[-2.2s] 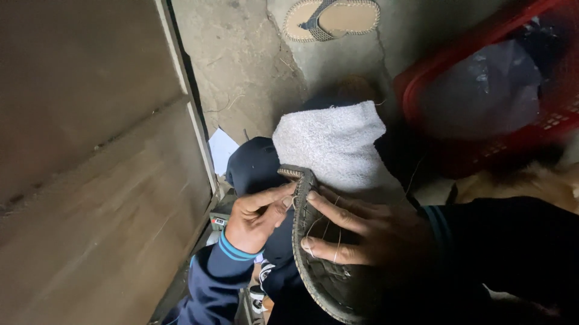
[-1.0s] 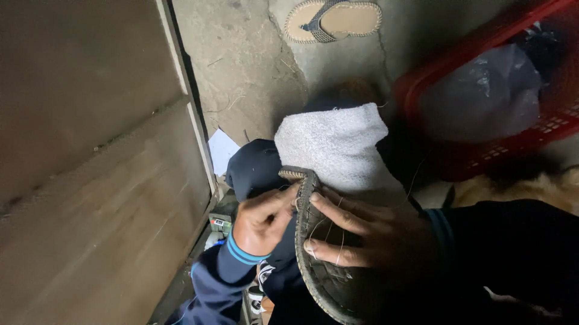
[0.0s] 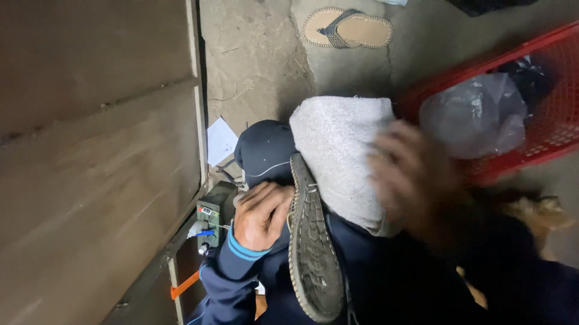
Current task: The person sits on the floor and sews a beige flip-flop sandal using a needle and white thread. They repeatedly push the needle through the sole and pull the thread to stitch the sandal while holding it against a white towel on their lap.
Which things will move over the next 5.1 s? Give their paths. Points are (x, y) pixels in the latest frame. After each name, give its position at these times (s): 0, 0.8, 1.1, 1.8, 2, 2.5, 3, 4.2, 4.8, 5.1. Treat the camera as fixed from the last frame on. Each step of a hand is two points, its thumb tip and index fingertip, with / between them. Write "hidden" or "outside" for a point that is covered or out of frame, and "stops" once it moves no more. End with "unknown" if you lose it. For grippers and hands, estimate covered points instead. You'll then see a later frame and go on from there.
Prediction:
beige flip-flop sandal: (313, 239) (315, 230) (318, 229) (318, 236) (314, 232) (301, 246) (312, 230) (326, 223) stops
sewing needle awl: (313, 185) (311, 186) (313, 185) (252, 211) (249, 215) (257, 215) (286, 207) (228, 222) (223, 215) (280, 218)
white thread: (270, 169) (315, 185) (314, 188) (274, 202) (273, 202) (264, 214) (292, 199) (273, 195) (285, 187) (290, 190)
left hand: (289, 200)/(293, 194) (291, 197)/(300, 193) (298, 199)/(302, 191) (272, 214)/(246, 221) (262, 220)/(243, 229) (257, 217)/(270, 230) (290, 213)/(287, 220) (235, 228)/(232, 224) (229, 212)/(222, 206) (286, 204)/(278, 186)
right hand: (371, 174)/(369, 156) (325, 190)/(315, 181) (327, 197)/(308, 175) (317, 203)/(279, 176) (322, 197)/(301, 177) (340, 269)/(334, 263) (314, 248)/(312, 184) (345, 227)/(327, 185) (360, 227)/(347, 211) (398, 188)/(396, 189)

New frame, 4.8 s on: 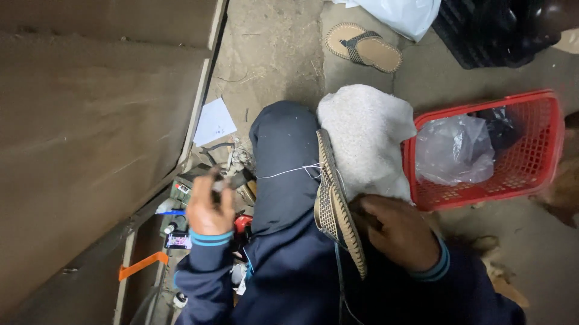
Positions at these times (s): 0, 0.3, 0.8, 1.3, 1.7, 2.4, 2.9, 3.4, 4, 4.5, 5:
beige flip-flop sandal: (337, 206) (337, 206) (334, 205) (332, 206) (336, 205) (343, 203) (348, 203) (381, 184) stops
sewing needle awl: (220, 185) (293, 193) (295, 187) (299, 190) (304, 185) (317, 184) (321, 186) (345, 194) (368, 173) (381, 170) (369, 163)
white thread: (289, 171) (308, 167) (337, 173) (334, 168) (341, 170) (276, 176) (278, 178) (299, 182) (400, 155) stops
left hand: (227, 184)/(222, 176) (301, 180)/(299, 160) (299, 181)/(305, 176) (299, 189)/(310, 175) (314, 183)/(320, 176) (323, 183)/(328, 173) (328, 184)/(332, 173) (338, 192)/(354, 177) (351, 200)/(359, 174) (365, 195)/(373, 170) (347, 191)/(365, 166)
right hand: (362, 218)/(352, 201) (405, 185)/(403, 187) (382, 205)/(381, 202) (348, 176)/(357, 159) (435, 191)/(438, 226) (368, 269)/(375, 238) (364, 275)/(369, 237) (429, 193)/(423, 186) (438, 186)/(427, 185) (437, 187)/(426, 178) (435, 190)/(430, 176)

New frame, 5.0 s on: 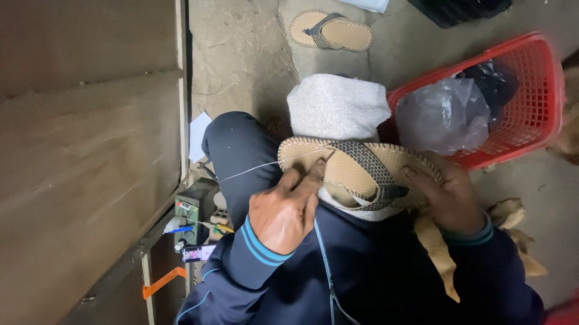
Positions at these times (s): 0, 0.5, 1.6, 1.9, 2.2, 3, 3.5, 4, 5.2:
beige flip-flop sandal: (359, 174) (363, 176) (318, 201) (315, 191) (314, 190) (318, 192) (317, 194) (318, 192) (272, 208)
sewing needle awl: (327, 158) (325, 159) hidden hidden hidden hidden hidden hidden (286, 150)
white thread: (275, 162) (275, 162) (275, 162) (275, 162) (275, 162) (275, 162) (275, 162) (275, 162) (361, 75)
left hand: (310, 189)/(322, 162) (312, 187)/(321, 160) (271, 179)/(280, 163) (278, 173)/(289, 157) (284, 171)/(294, 153) (286, 170)/(295, 152) (285, 171)/(292, 154) (284, 172)/(290, 155) (259, 171)/(267, 166)
right hand: (407, 171)/(401, 157) (401, 210)/(403, 162) (322, 183)/(311, 163) (321, 190)/(305, 165) (321, 191)/(307, 165) (322, 185)/(310, 164) (318, 180)/(304, 163) (321, 179)/(309, 163) (380, 132)/(401, 87)

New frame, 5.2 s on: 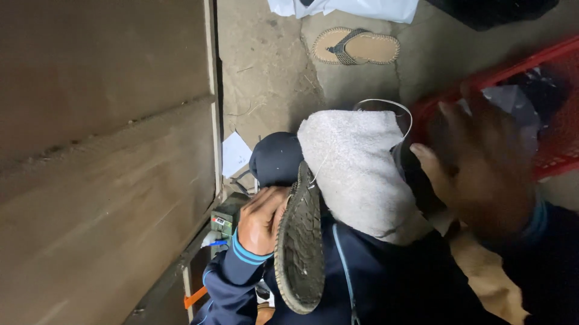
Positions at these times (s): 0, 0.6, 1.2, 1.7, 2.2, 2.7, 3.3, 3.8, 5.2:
beige flip-flop sandal: (300, 239) (309, 235) (318, 237) (318, 228) (306, 233) (299, 242) (306, 230) (355, 211) (354, 212)
sewing needle awl: (312, 181) (311, 185) (317, 188) (314, 179) (289, 190) (269, 199) (276, 211) (296, 208) (318, 204)
white thread: (385, 102) (345, 159) (323, 205) (323, 187) (311, 189) (312, 190) (306, 205) (285, 197) (277, 198)
left hand: (287, 204)/(294, 196) (289, 197)/(295, 195) (293, 194)/(300, 201) (292, 187)/(295, 195) (279, 191)/(280, 203) (273, 202)/(256, 215) (286, 214)/(272, 231) (307, 210)/(298, 214) (328, 201)/(328, 204)
right hand: (408, 161)/(428, 117) (341, 214)/(341, 214) (336, 209)/(325, 207) (337, 185)/(319, 165) (330, 187)/(307, 169) (322, 197)/(306, 167) (355, 272)/(354, 265) (394, 231)/(376, 189) (394, 222)/(374, 194)

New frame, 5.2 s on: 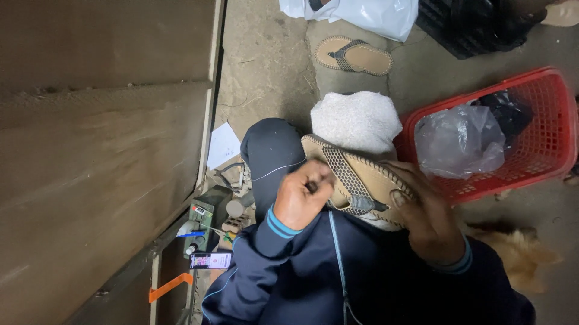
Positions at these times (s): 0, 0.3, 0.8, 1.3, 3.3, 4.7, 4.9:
beige flip-flop sandal: (358, 182) (354, 183) (362, 184) (370, 181) (323, 184) (340, 178) (347, 176)
sewing needle awl: (318, 181) (316, 176) (312, 169) (334, 164) (297, 181) hidden hidden
white thread: (282, 168) (287, 167) (319, 161) (264, 175) (397, 160) (265, 169) (267, 170)
left hand: (329, 179)/(329, 181) (324, 186)/(317, 204) (312, 162)/(303, 177) (324, 155)/(322, 159) (297, 173)/(305, 161) (309, 172)/(315, 170) (315, 175)/(325, 165)
right hand: (397, 191)/(378, 168) (388, 201)/(369, 178) (409, 193)/(395, 176) (421, 179)/(410, 168) (453, 163)/(459, 158) (365, 212)/(372, 178) (363, 208)/(367, 174)

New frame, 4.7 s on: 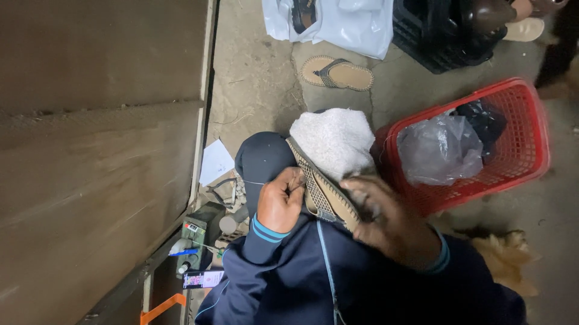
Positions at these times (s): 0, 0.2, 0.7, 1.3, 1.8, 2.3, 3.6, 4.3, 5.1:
beige flip-flop sandal: (326, 188) (332, 186) (362, 188) (362, 188) (362, 187) (364, 186) (329, 199) (311, 215) (309, 218)
sewing needle awl: hidden hidden (277, 170) (354, 173) (345, 173) (350, 171) hidden (312, 177) (308, 182)
white thread: (254, 182) (256, 184) (307, 167) (293, 168) (293, 168) (293, 168) (293, 168) (322, 172) (314, 183)
left hand: (297, 184)/(303, 182) (303, 187)/(311, 176) (280, 183)/(278, 164) (343, 195)/(350, 178) (332, 199)/(339, 183) (336, 197)/(345, 183) (290, 198)/(301, 184) (290, 196)/(296, 185) (287, 193)/(290, 194)
right hand: (350, 219)/(355, 186) (349, 216)/(350, 183) (406, 187)/(401, 177) (406, 181)/(400, 166) (403, 183)/(398, 165) (408, 184)/(398, 167) (348, 242)/(328, 188) (348, 231)/(336, 197) (330, 192)/(320, 189)

